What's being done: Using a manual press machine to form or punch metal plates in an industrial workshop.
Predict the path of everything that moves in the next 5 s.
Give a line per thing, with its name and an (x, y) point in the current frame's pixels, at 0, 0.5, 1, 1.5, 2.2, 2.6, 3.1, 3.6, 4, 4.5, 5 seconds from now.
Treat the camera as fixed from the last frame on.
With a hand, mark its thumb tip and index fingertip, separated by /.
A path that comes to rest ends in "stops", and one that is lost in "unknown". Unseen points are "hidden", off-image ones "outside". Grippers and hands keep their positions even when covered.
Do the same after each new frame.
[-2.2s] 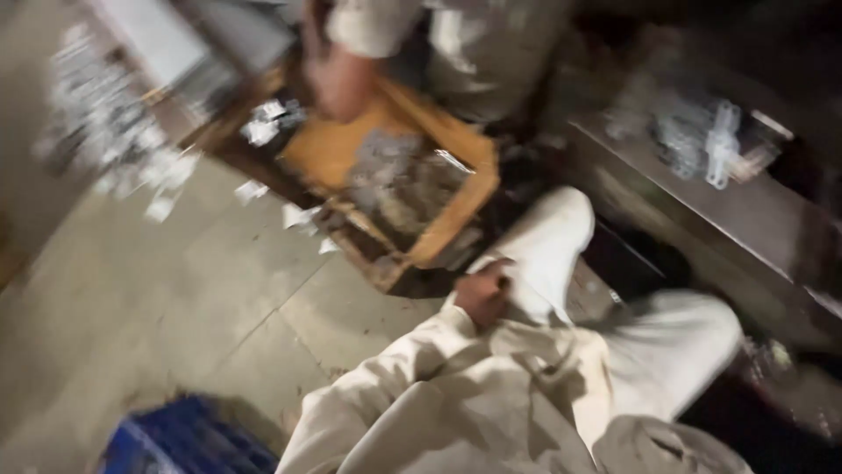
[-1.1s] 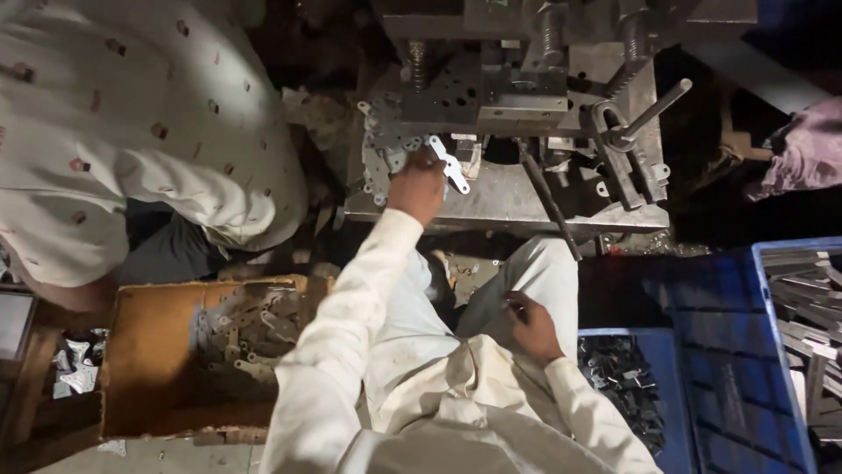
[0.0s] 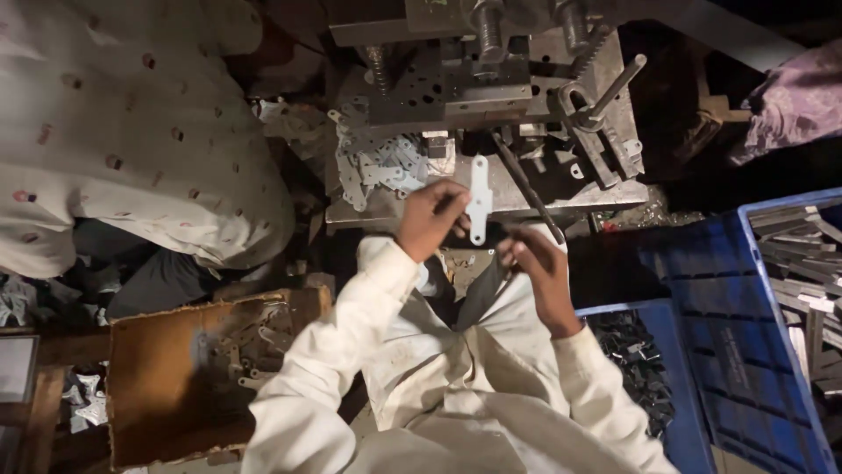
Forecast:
long metal rod tool: (525, 186) (525, 186) (530, 176) (529, 246) (561, 286) (552, 305) (551, 291) (566, 156) (541, 90) (553, 99) (552, 109)
small metal plate with holes: (480, 200) (495, 235) hidden hidden (497, 57) (497, 57) hidden hidden hidden (499, 62) (491, 78)
left hand: (465, 196)/(467, 197) (485, 247)/(485, 237) (459, 123)/(466, 114) (487, 93)/(481, 80) (479, 200)/(458, 171) (485, 291)/(476, 273) (480, 287)/(476, 280) (456, 209)/(475, 197) (435, 104)/(490, 103) (433, 102)/(488, 102) (434, 113)/(460, 123)
right hand: (513, 247)/(506, 235) (504, 254)/(504, 248) (529, 225)/(564, 196) (522, 290)/(522, 295) (538, 333)/(544, 341) (521, 339)/(532, 360) (529, 327)/(537, 340) (572, 205)/(569, 206) (549, 115)/(547, 79) (568, 135)/(562, 101) (563, 151)/(560, 113)

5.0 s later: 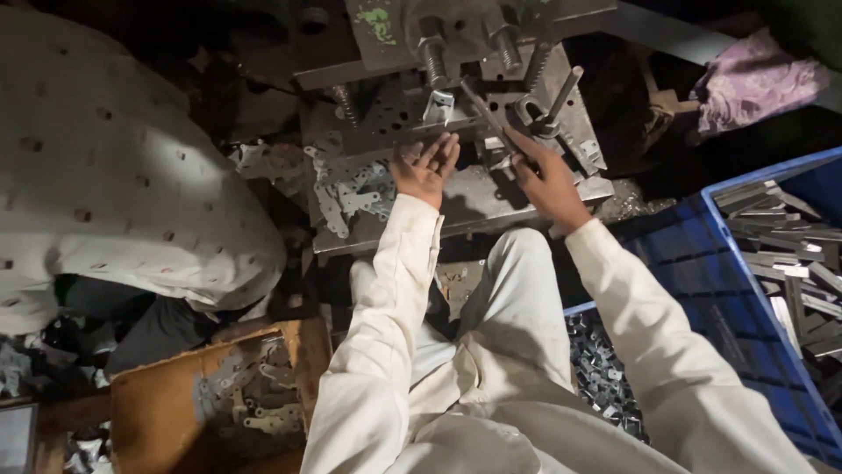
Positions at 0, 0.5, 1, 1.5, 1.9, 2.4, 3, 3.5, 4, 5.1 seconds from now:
long metal rod tool: (497, 129) (516, 245) (441, 324) (482, 319) (483, 328) (484, 324) (482, 322) (485, 326) (482, 318) (486, 328)
small metal plate with holes: (438, 107) (411, 159) (656, 303) hidden hidden hidden hidden hidden hidden hidden
left hand: (395, 143)/(421, 148) (394, 142)/(419, 145) (655, 289)/(652, 260) (384, 220)/(381, 204) (333, 217)/(322, 215) (329, 220)/(320, 214) (326, 224)/(325, 215) (403, 162)/(401, 152) (454, 114)/(457, 109) (479, 233)/(465, 213)
right hand: (519, 163)/(509, 129) (536, 284)/(527, 255) (504, 354)/(498, 324) (490, 342)/(488, 329) (491, 347)/(488, 333) (491, 346)/(490, 334) (492, 345)/(492, 332) (491, 345)/(488, 336) (493, 343)/(493, 339) (497, 354)/(496, 343)

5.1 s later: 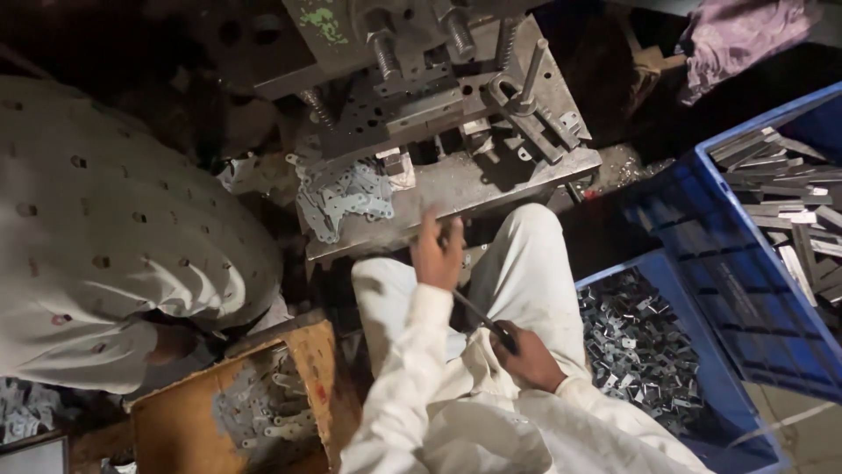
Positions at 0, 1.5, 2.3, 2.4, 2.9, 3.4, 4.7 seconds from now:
long metal rod tool: (480, 319) (492, 166) (465, 125) (471, 141) (475, 190) hidden (477, 304)
small metal plate with holes: (414, 82) hidden hidden (414, 116) (404, 169) (662, 266) hidden
left hand: (458, 223)/(443, 205) (363, 194)/(412, 170) (359, 162)/(409, 145) (359, 162)/(408, 146) (370, 170)/(401, 157) (607, 230)/(613, 196) (291, 242)/(288, 238)
right hand: (494, 343)/(492, 332) (517, 215)/(508, 176) (492, 159)/(481, 128) (499, 169)/(486, 140) (508, 239)/(495, 209) (509, 344)/(504, 333) (489, 327)/(482, 302)

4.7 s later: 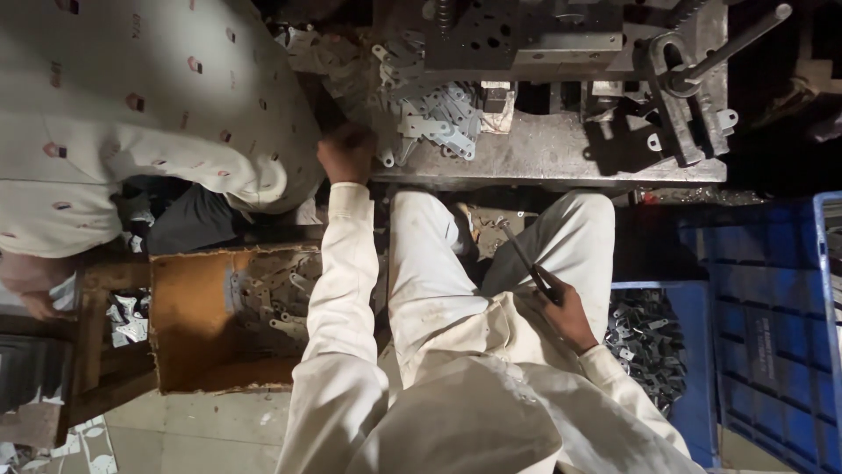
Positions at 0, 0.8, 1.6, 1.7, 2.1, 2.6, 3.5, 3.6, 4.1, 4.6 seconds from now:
long metal rod tool: (530, 267) (527, 262) (535, 263) (536, 261) (535, 263) (540, 258) (536, 276) (541, 275) (616, 178) (625, 67)
left hand: (367, 134)/(365, 128) (371, 133)/(363, 127) (546, 48)/(558, 26) (552, 38)/(563, 19) (573, 47)/(562, 11) (556, 137)/(544, 100) (488, 247)/(484, 238) (488, 247)/(484, 238) (506, 190)/(520, 183) (490, 68)/(541, 67)
right hand: (535, 293)/(535, 267) (536, 293)/(535, 267) (540, 290)/(542, 265) (540, 291)/(543, 265) (537, 288)/(540, 265) (541, 291)/(547, 265) (538, 305)/(541, 280) (542, 305)/(545, 279) (620, 238)/(626, 203) (638, 129)/(643, 89)

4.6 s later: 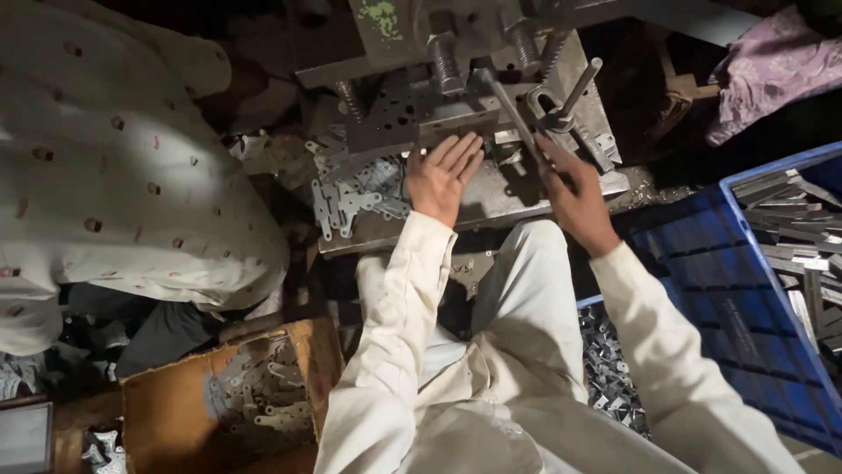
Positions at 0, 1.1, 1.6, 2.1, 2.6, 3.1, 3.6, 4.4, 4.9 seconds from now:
long metal rod tool: (518, 125) (516, 123) (485, 159) (475, 235) (469, 291) (463, 335) stops
small metal plate with holes: hidden (439, 104) (410, 133) (603, 241) hidden hidden hidden hidden hidden
small metal plate with holes: hidden hidden hidden hidden hidden hidden hidden (414, 221) (442, 217)
left hand: (412, 145)/(457, 135) (401, 139)/(436, 143) (377, 132)/(409, 130) (610, 223)/(605, 209) (511, 258)/(505, 241) (326, 224)/(315, 223) (328, 228)/(324, 227) (395, 225)/(397, 215) (442, 230)/(443, 212)
right hand: (544, 171)/(539, 139) (541, 168)/(530, 140) (520, 198)/(503, 166) (509, 357)/(500, 336) (486, 356)/(477, 353) (485, 356)/(474, 343) stops

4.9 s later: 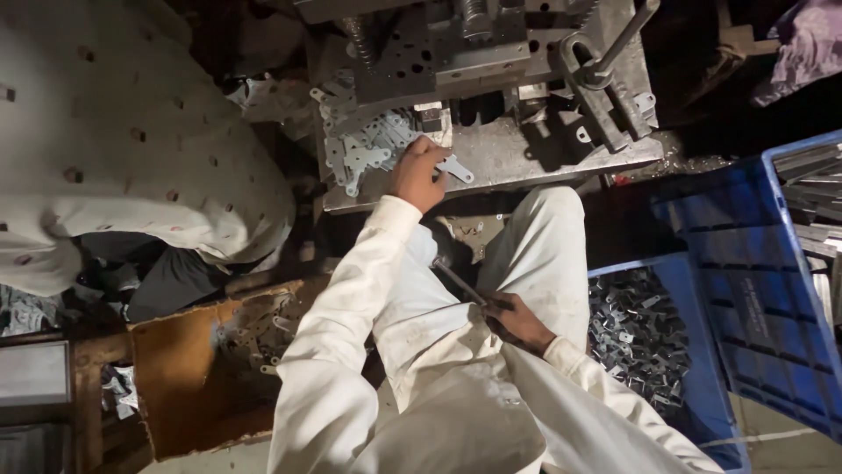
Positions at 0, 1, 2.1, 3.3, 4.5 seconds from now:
long metal rod tool: (464, 286) (464, 285) (467, 282) (475, 274) (546, 46)
small metal plate with holes: (449, 165) hidden hidden (470, 7) hidden
left hand: (446, 176)/(448, 156) (443, 160)/(452, 146) (480, 60)/(457, 24) (457, 250)/(441, 234) (424, 84)/(474, 74)
right hand: (484, 310)/(474, 297) (484, 307)/(475, 298) (485, 302)/(475, 289) (491, 303)/(485, 292) (566, 107)/(569, 65)

